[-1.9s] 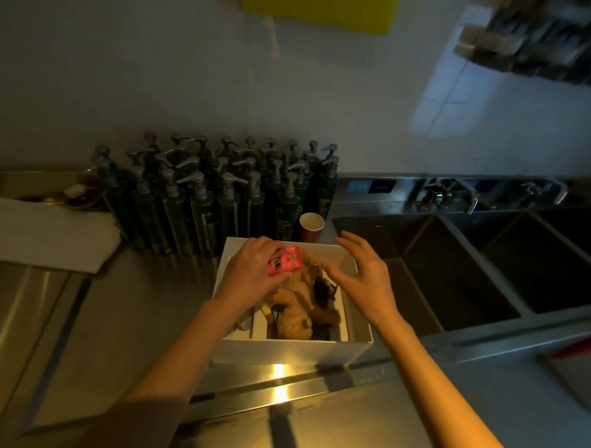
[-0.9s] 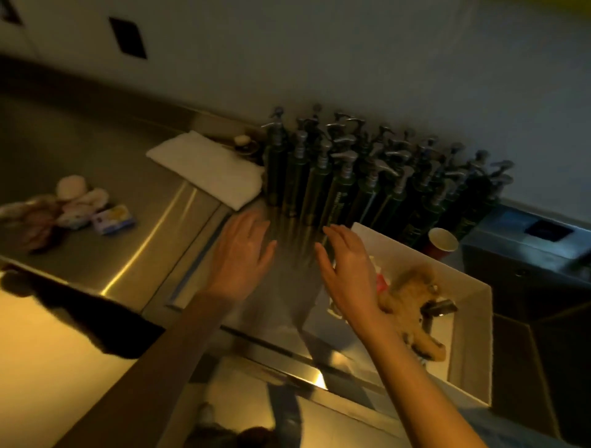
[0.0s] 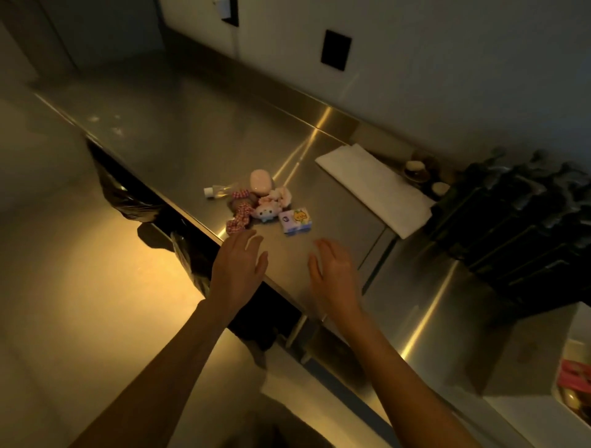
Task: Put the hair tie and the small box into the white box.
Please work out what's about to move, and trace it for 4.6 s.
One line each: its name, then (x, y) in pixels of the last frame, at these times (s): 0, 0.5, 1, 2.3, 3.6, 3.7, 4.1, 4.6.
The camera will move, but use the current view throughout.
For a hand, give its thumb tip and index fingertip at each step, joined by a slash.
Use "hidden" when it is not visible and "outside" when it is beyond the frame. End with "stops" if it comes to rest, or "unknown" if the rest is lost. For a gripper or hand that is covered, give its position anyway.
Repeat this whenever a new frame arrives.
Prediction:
red checkered hair tie: (241, 211) (241, 211) (248, 199) (230, 202) (504, 302) (547, 320) outside outside
small lavender cartoon box: (295, 221) (295, 221) (292, 222) (295, 215) (550, 318) outside outside outside
left hand: (262, 255)/(259, 241) (246, 235)/(238, 212) (257, 213)/(241, 188) (238, 212)/(227, 193) (518, 319)/(514, 288) (562, 339)/(559, 309) outside outside
right hand: (312, 253)/(314, 245) (281, 228)/(297, 201) (282, 230)/(301, 201) (283, 222)/(298, 203) (548, 336)/(587, 319) outside outside outside

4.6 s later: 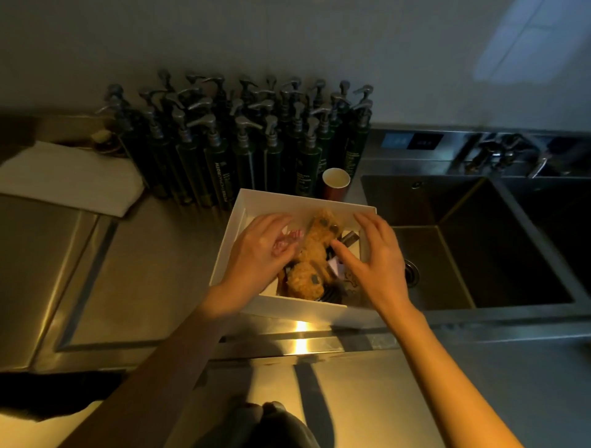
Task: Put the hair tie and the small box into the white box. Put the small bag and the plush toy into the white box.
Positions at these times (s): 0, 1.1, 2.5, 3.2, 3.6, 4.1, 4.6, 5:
left hand: (297, 242)/(291, 218) outside outside outside outside outside outside outside
right hand: (334, 242)/(353, 213) (85, 231)/(93, 215) outside outside outside outside outside outside

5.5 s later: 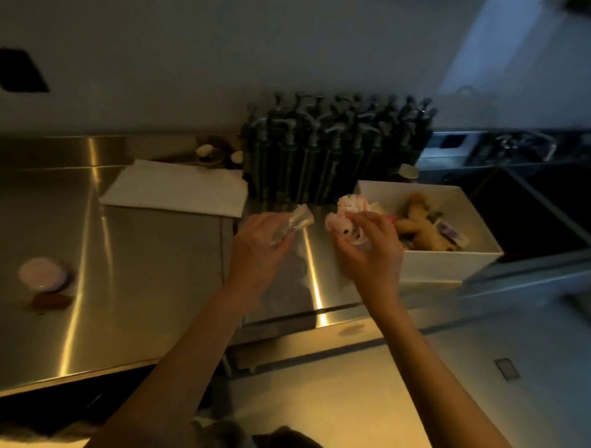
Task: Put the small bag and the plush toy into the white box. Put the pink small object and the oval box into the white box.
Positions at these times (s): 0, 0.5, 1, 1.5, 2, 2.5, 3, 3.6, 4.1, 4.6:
small clear bottle: (295, 222) (407, 217) (428, 192) hidden hidden hidden hidden hidden hidden hidden
pink plush toy: (348, 220) (451, 228) (465, 198) (456, 205) (449, 211) (443, 217) stops
left hand: (291, 233)/(289, 218) (393, 232)/(397, 213) (415, 202)/(414, 192) (426, 197)/(408, 188) (406, 205)/(382, 194) (293, 277)/(272, 268) (149, 346)/(130, 336) (81, 337)/(55, 332) (61, 303)/(12, 300) (61, 301)/(12, 295)
right hand: (336, 233)/(348, 215) (442, 235)/(452, 224) (461, 199)/(468, 192) (455, 205)/(458, 192) (461, 193)/(447, 174) (337, 248)/(325, 233) (187, 304)/(183, 291) (114, 286)/(116, 276) (70, 270)/(59, 247) (42, 292)/(30, 252)

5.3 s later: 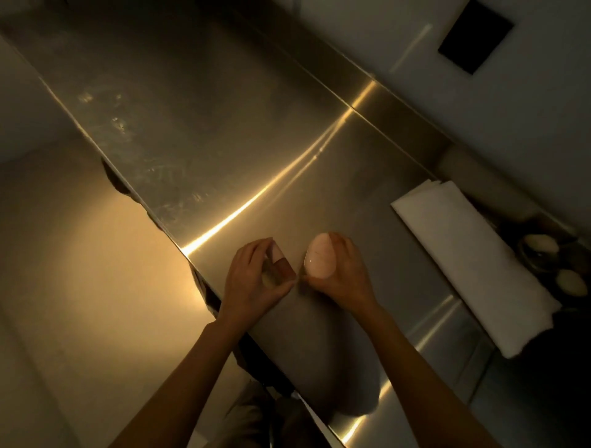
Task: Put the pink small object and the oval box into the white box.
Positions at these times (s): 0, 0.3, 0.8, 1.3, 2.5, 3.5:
pink lip gloss tube: (281, 262) (314, 263) (532, 419) outside outside outside
pale pink oval box: (320, 257) (369, 284) outside outside outside outside
left hand: (295, 279)/(269, 238) (329, 285)/(308, 234) outside/(528, 361) outside outside outside
right hand: (303, 275)/(334, 230) (341, 304)/(385, 262) outside outside outside outside

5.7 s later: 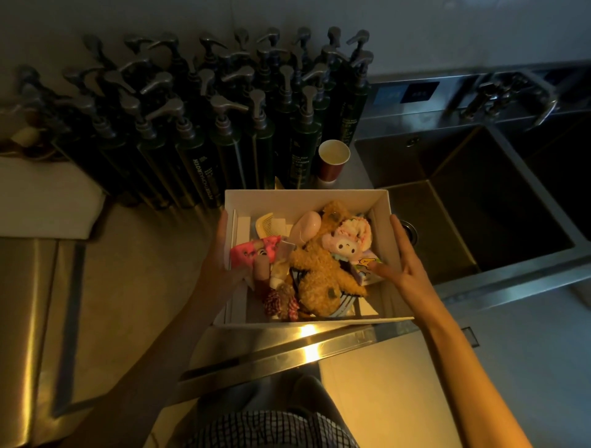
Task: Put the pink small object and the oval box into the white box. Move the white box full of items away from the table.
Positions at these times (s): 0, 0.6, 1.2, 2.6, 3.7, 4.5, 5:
white cardboard box: (310, 259) (303, 265) (389, 315) outside outside outside (571, 320)
small bright pink box: (255, 251) (246, 253) (331, 286) outside outside outside (559, 305)
red checkered hair tie: (282, 304) (268, 309) (328, 344) outside outside (570, 328) (542, 321)
small lavender cartoon box: (367, 266) (358, 285) (460, 369) outside outside outside (590, 339)
small clear bottle: (281, 263) (271, 265) (356, 308) outside outside outside (567, 314)
pink plush toy: (347, 240) (341, 254) (449, 327) outside outside outside outside
pink lip gloss tube: (261, 275) (249, 280) (327, 320) outside outside (586, 315) (555, 311)
pale pink oval box: (306, 228) (299, 237) (401, 288) outside outside outside (582, 316)
left hand: (258, 262)/(269, 217) (252, 268)/(244, 216) (342, 301)/(339, 230) outside outside outside (560, 307)/(564, 291)
right hand: (369, 264)/(390, 215) (361, 280)/(390, 230) (458, 359)/(505, 303) outside outside outside (587, 339)/outside

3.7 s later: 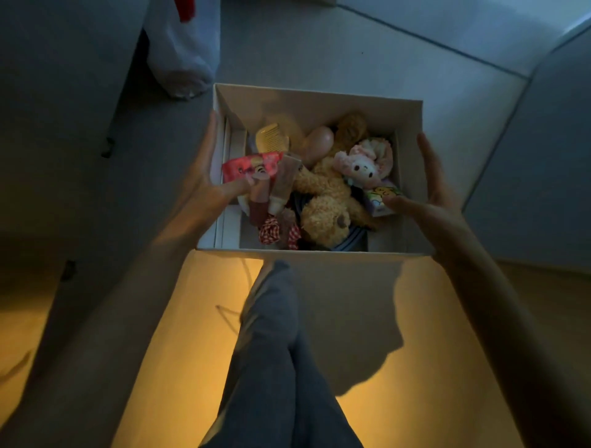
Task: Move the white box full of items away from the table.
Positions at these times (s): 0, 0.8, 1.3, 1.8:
white cardboard box: (317, 176) (311, 45) (308, 59) (307, 55)
small bright pink box: (252, 168) (276, 41) (283, 56) (282, 53)
red checkered hair tie: (280, 230) (292, 78) stops
small lavender cartoon box: (381, 200) (346, 53) (333, 67) (332, 63)
small clear bottle: (284, 183) (293, 48) (296, 61) (294, 59)
pink plush toy: (364, 164) (335, 33) (327, 52) (324, 48)
pink lip gloss tube: (259, 200) (280, 59) (286, 69) (285, 66)
pale pink oval box: (315, 146) (309, 24) (307, 45) (306, 41)
left hand: (267, 178)/(217, 108) (277, 45)/(254, 5) (284, 60)/(268, 32) (287, 52)/(269, 37)
right hand: (382, 199)/(415, 135) (346, 58)/(363, 20) (334, 69)/(347, 39) (332, 58)/(346, 37)

